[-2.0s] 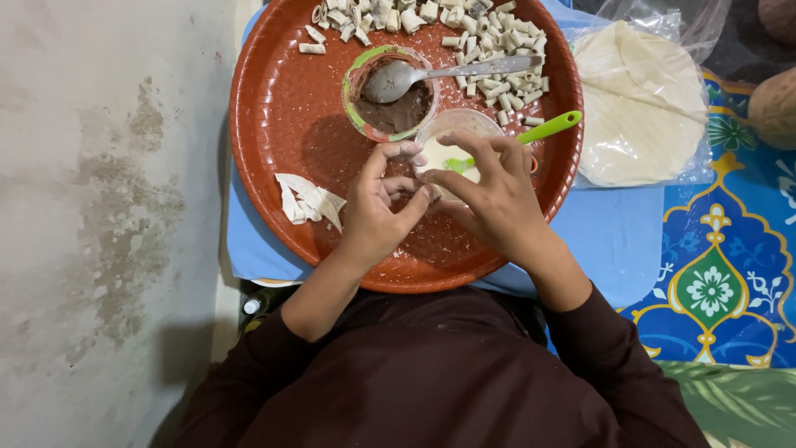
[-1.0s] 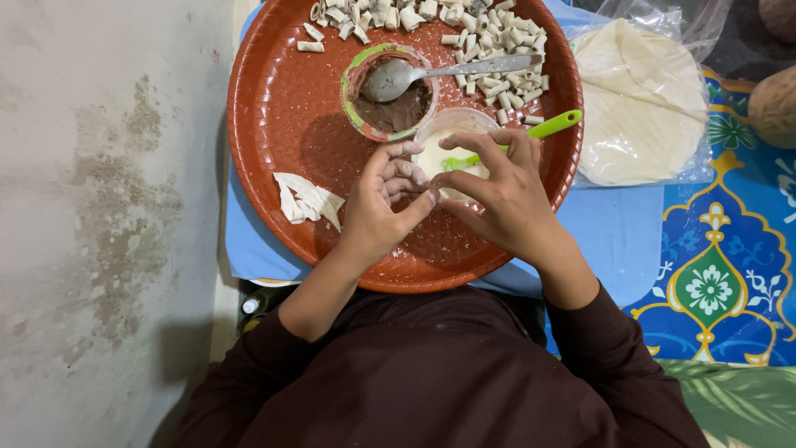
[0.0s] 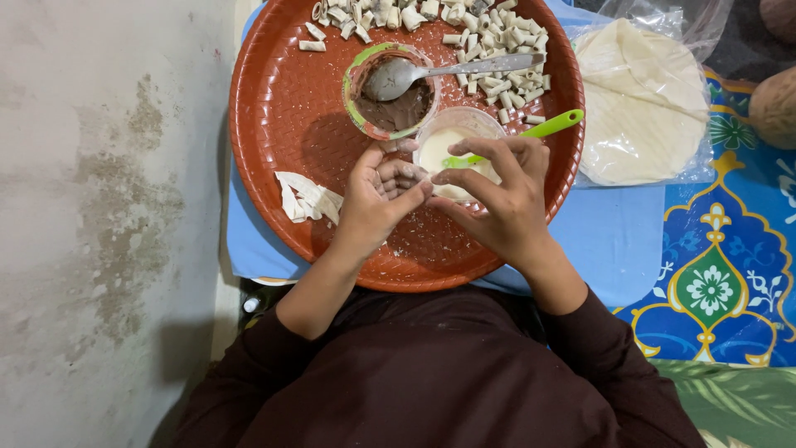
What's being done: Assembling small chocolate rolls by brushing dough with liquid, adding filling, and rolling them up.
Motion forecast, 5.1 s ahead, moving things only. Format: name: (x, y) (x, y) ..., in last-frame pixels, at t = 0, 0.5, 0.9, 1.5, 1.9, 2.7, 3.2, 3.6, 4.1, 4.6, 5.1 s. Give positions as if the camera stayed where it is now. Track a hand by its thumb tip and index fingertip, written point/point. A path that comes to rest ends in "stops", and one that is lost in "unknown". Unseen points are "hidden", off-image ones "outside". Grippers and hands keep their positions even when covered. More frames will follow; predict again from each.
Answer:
left hand: (429, 188)/(413, 147) (424, 183)/(408, 148) (426, 187)/(410, 150) (421, 177)/(405, 148) stops
right hand: (430, 191)/(439, 178) (436, 183)/(439, 187) (442, 175)/(445, 178) (438, 178)/(441, 183) (437, 183)/(438, 186) (442, 177)/(445, 179) stops

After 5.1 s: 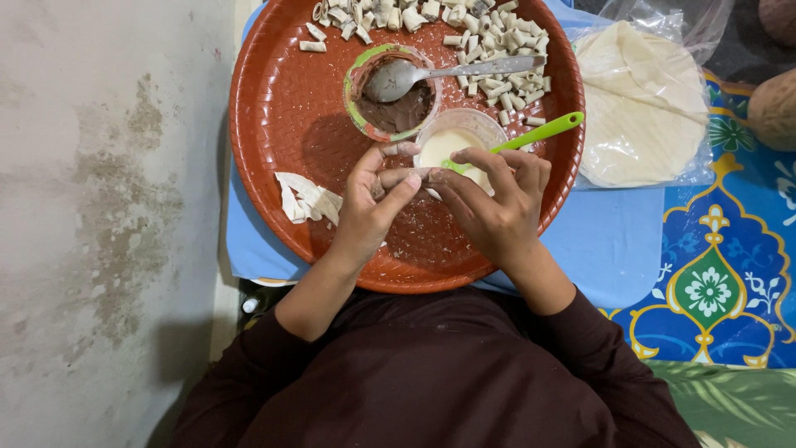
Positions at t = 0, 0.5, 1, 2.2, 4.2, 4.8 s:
clear plastic cup of white liquid: (460, 149) (460, 149) (460, 149) (460, 149) (460, 149) (475, 128)
left hand: (417, 178)/(415, 147) (418, 179)/(426, 148) (429, 189)/(424, 149) (394, 178)/(404, 157) (430, 242)/(434, 225) (450, 223)/(450, 181)
right hand: (439, 172)/(439, 173) (436, 177)/(434, 176) (433, 183)/(432, 179) (576, 32)/(581, 13) unknown

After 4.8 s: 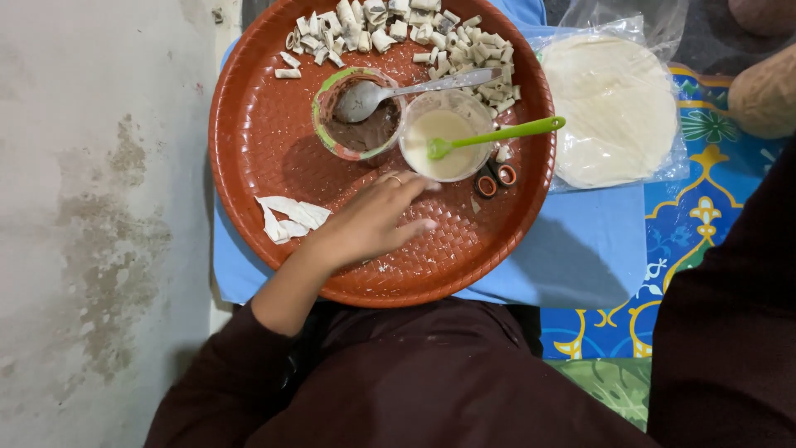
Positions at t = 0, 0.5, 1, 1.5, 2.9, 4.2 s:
round thin dough wrapper sheet: hidden (492, 142) (402, 190) (410, 230) (400, 232) (400, 220)
left hand: (431, 229)/(430, 188) (395, 212)/(420, 201) (353, 224)/(349, 196) (362, 268)/(368, 251) (344, 268)/(346, 256) (359, 222)/(347, 196)

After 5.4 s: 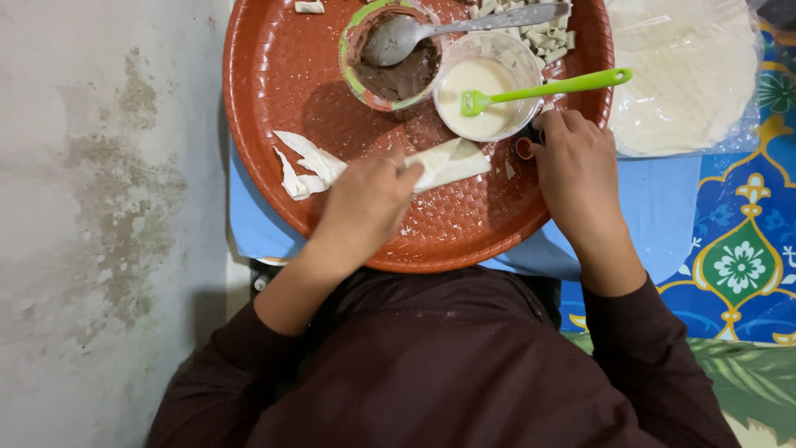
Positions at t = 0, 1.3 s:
round thin dough wrapper sheet: (419, 173) (424, 193)
black and orange handled scissors: (531, 139) (548, 145)
left hand: (402, 195)/(414, 171) (411, 203)/(434, 194)
right hand: (536, 150)/(538, 128) (554, 166)/(561, 137)

